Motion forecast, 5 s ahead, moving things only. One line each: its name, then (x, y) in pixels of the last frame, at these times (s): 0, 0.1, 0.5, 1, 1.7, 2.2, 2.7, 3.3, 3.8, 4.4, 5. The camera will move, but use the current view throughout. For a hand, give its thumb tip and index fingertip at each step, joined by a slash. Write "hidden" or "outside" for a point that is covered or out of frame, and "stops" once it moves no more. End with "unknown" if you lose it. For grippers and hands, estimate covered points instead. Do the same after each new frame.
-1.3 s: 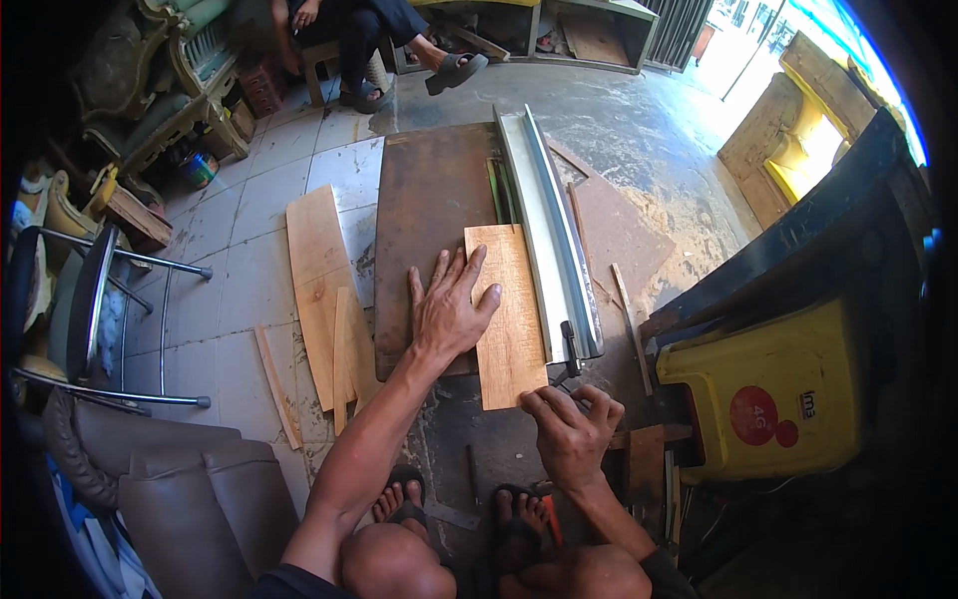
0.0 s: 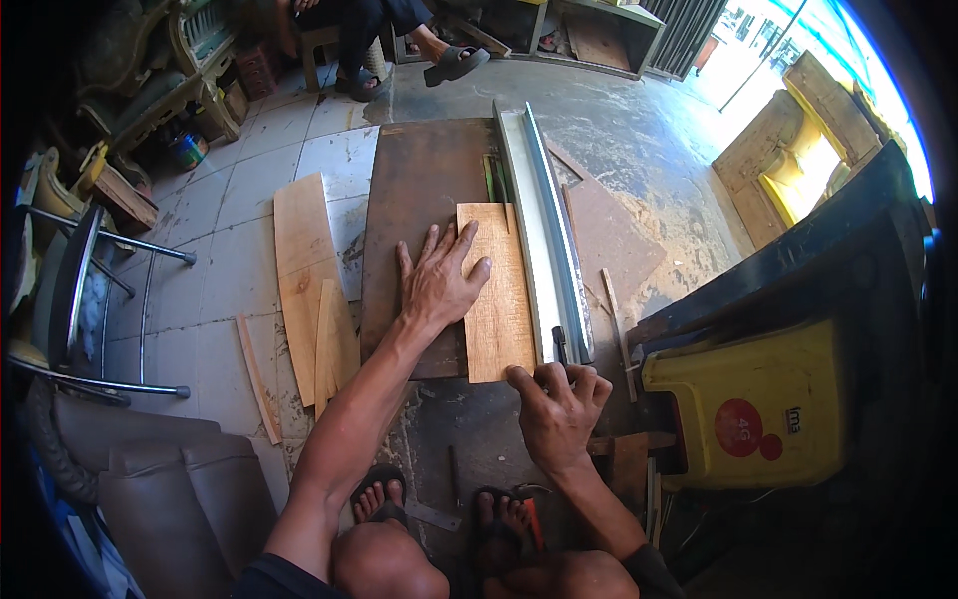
short rectangular wooden board: (497, 291) (497, 289) (496, 276) (494, 264) (496, 248) (495, 240) (491, 231) (491, 221) (489, 215) (487, 208) (485, 201)
right hand: (534, 386)/(517, 374) (534, 383)/(516, 371) (534, 368)/(515, 357) (537, 357)/(517, 345) (535, 338)/(518, 325) (534, 326)/(516, 313) (533, 316)/(516, 304) (530, 303)/(516, 291) (532, 295)/(516, 282) (528, 284)/(514, 274) (525, 274)/(514, 264)

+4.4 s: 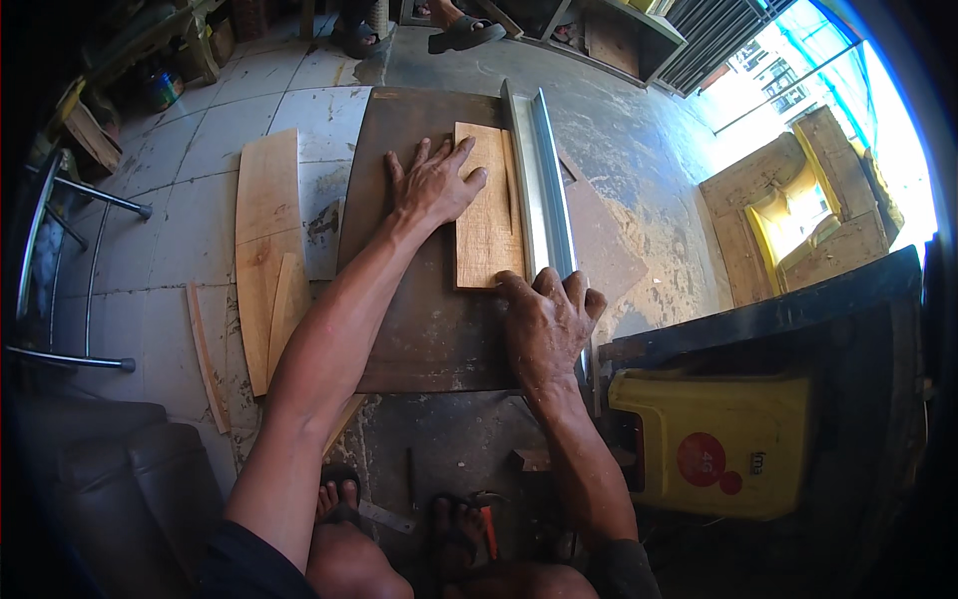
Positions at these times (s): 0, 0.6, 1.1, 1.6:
right hand: (520, 296)/(506, 282) (519, 285)/(507, 271) (518, 280)/(507, 267) (519, 274)/(506, 262)

